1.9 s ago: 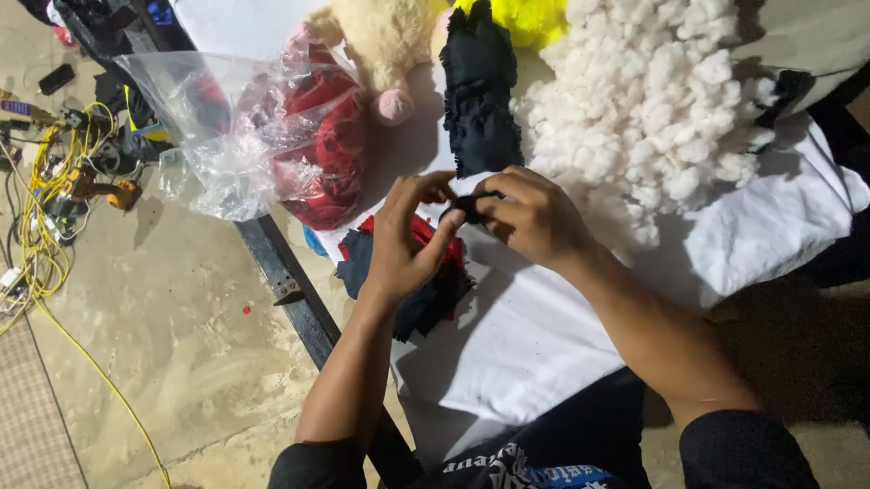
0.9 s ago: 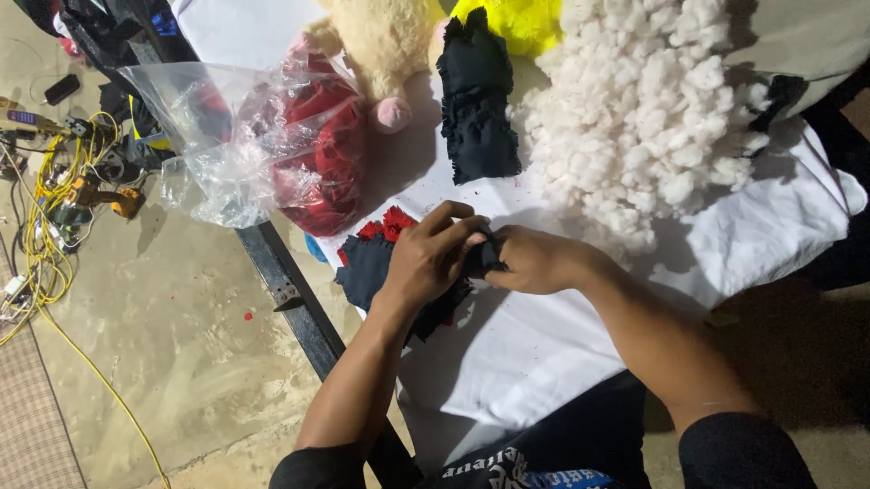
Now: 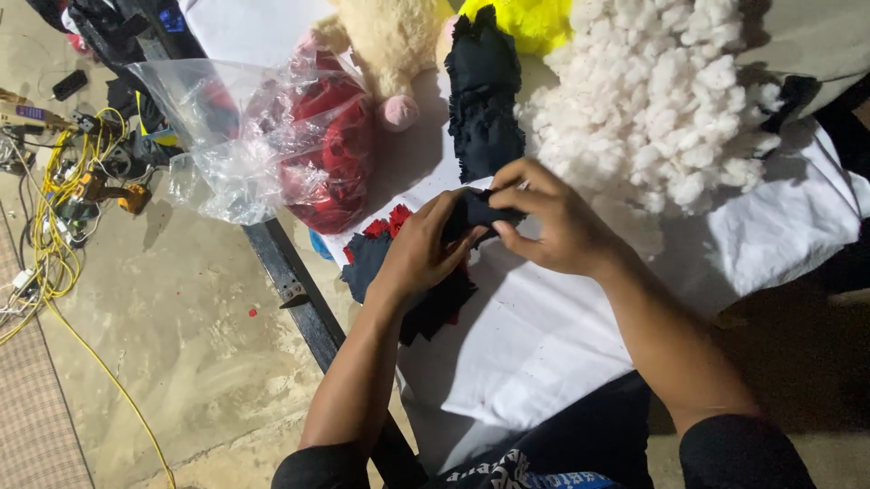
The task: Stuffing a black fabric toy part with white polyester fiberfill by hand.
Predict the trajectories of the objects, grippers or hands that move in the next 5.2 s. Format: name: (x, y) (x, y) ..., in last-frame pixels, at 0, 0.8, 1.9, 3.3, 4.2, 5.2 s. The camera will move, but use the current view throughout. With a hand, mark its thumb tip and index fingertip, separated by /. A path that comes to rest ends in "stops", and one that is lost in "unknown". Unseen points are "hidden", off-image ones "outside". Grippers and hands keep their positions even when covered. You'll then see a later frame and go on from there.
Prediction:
small black fabric toy part: (476, 213) (459, 221) (465, 227) (454, 236) (459, 215) (475, 230)
tuft of white fiberfill: hidden hidden (500, 236) (475, 219) (487, 221) (501, 206)
left hand: (478, 238)/(472, 197) (465, 238)/(467, 187) (459, 246)/(475, 193) (469, 254)/(473, 193) (455, 205)/(463, 201) (449, 201)/(461, 199)
right hand: (497, 223)/(485, 206) (569, 147)/(565, 136) (482, 237)/(481, 227) (474, 249)/(464, 221) (493, 226)/(477, 210) (502, 211)/(495, 195)

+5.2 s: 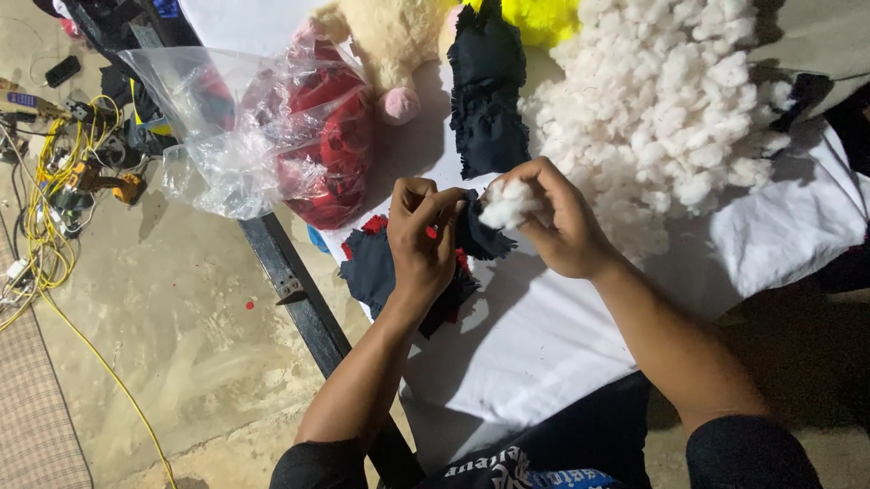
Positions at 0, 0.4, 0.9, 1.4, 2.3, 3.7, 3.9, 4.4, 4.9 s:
small black fabric toy part: (480, 230) (478, 222) (489, 220) (487, 216) (500, 202) (462, 188) (482, 189) (473, 188) (469, 192)
tuft of white fiberfill: (507, 205) (508, 208) (523, 207) (520, 209) (533, 203) (524, 204) (526, 211) (518, 211) (485, 224)
left hand: (454, 199)/(466, 198) (456, 196)/(464, 189) (490, 221)/(482, 182) (473, 211)/(465, 198) (494, 227)/(505, 230) (482, 214)/(483, 211) (497, 222)/(492, 218) (487, 212)/(478, 214) (472, 221)/(465, 195)
right hand: (508, 210)/(501, 194) (505, 225)/(479, 203) (507, 221)/(498, 196) (512, 210)/(502, 202) (513, 209)/(514, 191) (496, 210)/(499, 199) (505, 205)/(507, 192) (501, 211)/(504, 195) (492, 224)/(489, 217)

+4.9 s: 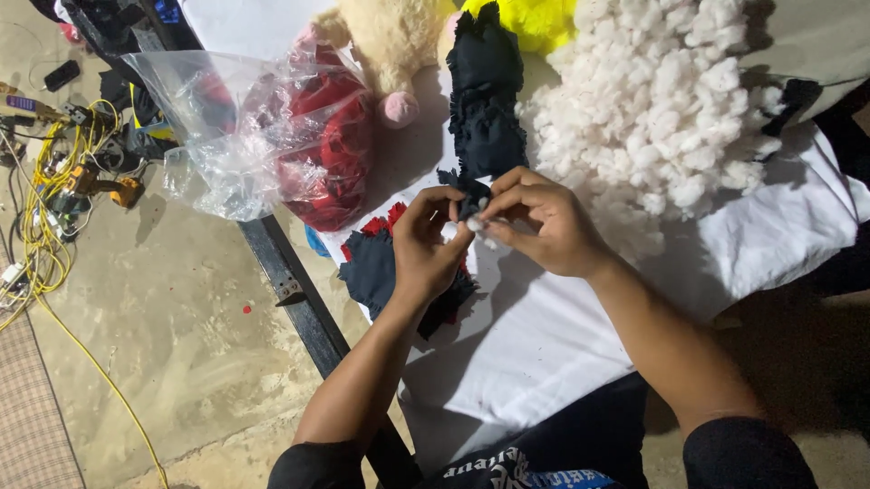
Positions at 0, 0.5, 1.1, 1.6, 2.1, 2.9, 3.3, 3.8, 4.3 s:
small black fabric toy part: (466, 193) (479, 197) (472, 198) (484, 196) (464, 212) (468, 210) (462, 226) stops
tuft of white fiberfill: (483, 224) (513, 204) (481, 228) (500, 225) hidden hidden (479, 247) (483, 224) (470, 221)
left hand: (469, 222)/(462, 196) (496, 228)/(497, 200) (465, 219)/(454, 206) (495, 227)/(470, 196) (461, 238)/(451, 209) (461, 239)/(456, 192) (461, 234)/(476, 195) (437, 204)/(461, 203) (437, 196)/(449, 211)
right hand: (489, 225)/(486, 217) (507, 210)/(511, 190) (484, 219)/(489, 208) (491, 212)/(502, 196) (473, 227)/(472, 212) (479, 236)/(471, 225) (486, 219)/(490, 213) (461, 240)/(468, 207) (478, 228)/(462, 215)

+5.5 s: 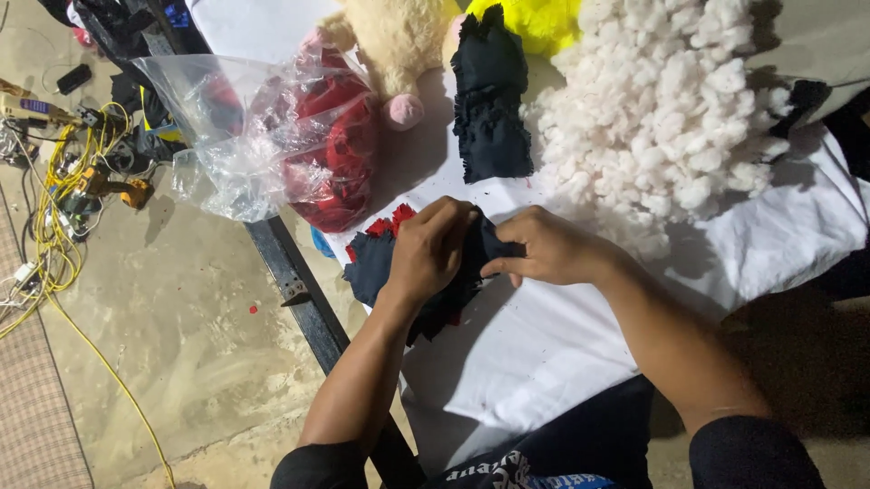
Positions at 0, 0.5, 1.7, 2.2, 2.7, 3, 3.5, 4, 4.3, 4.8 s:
small black fabric toy part: (483, 243) (473, 245) (479, 240) (479, 236) (486, 237) (487, 235) (488, 241) (486, 248) (479, 223) (474, 225)
left hand: (469, 216)/(470, 226) (458, 208)/(465, 217) (448, 208)/(454, 208) (455, 209)/(460, 205) (462, 209)/(469, 205) (463, 211)/(468, 214) (472, 216)/(477, 220) (477, 221)/(484, 228) (491, 251)/(467, 180) (482, 248)/(481, 198)
right hand: (483, 265)/(511, 266) (486, 269)/(476, 258) (480, 275)/(487, 256) (478, 252)/(501, 248) (503, 246)/(487, 244) (482, 254)/(513, 258) (477, 255)/(517, 264) (489, 256)/(523, 262) (499, 245)/(507, 237) (485, 239)/(519, 246)

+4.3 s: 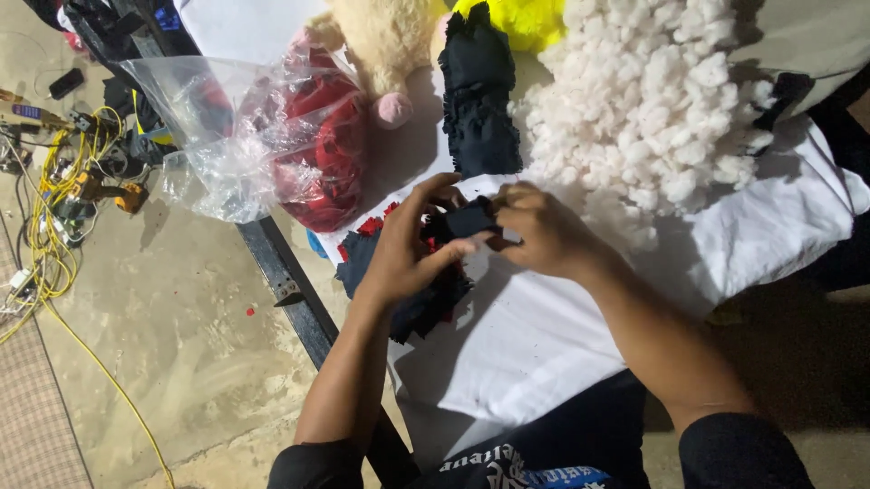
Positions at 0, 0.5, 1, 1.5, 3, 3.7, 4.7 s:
tuft of white fiberfill: hidden hidden hidden (561, 164) (492, 227) hidden hidden
left hand: (480, 246)/(456, 177) (472, 244)/(470, 194) (461, 243)/(473, 199) (457, 236)/(466, 195) (468, 234)/(474, 193) (467, 241)/(459, 189) (489, 238)/(487, 238)
right hand: (490, 242)/(498, 234) (476, 235)/(510, 242) (472, 237)/(487, 232) (544, 152)/(555, 141) (469, 239)/(464, 217) (476, 218)/(478, 225) (497, 206)/(511, 215)

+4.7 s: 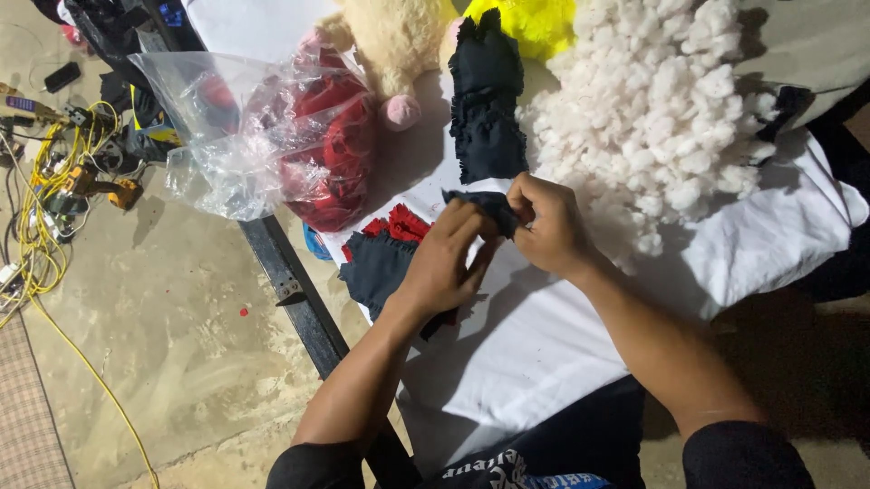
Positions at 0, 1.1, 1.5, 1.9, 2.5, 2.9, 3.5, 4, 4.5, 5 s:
small black fabric toy part: (487, 209) (486, 205) (484, 212) (485, 220) (488, 236) (489, 241) (486, 233) (486, 239) (473, 212) (471, 222)
left hand: (500, 240)/(498, 240) (483, 241)/(474, 186) (467, 209)/(475, 191) (460, 211)/(473, 214) (471, 219)/(479, 219) (476, 224)/(482, 226) (468, 214)/(475, 211) (472, 218)/(480, 218) (479, 221)/(471, 179) (480, 240)/(491, 192)
right hand: (506, 210)/(521, 219) (482, 221)/(494, 201) (480, 229)/(488, 217) (476, 236)/(502, 242) (481, 249)/(517, 260) (483, 252)/(518, 261) (473, 248)/(504, 255) (483, 253)/(522, 261) (494, 236)/(481, 225) (506, 221)/(488, 231)

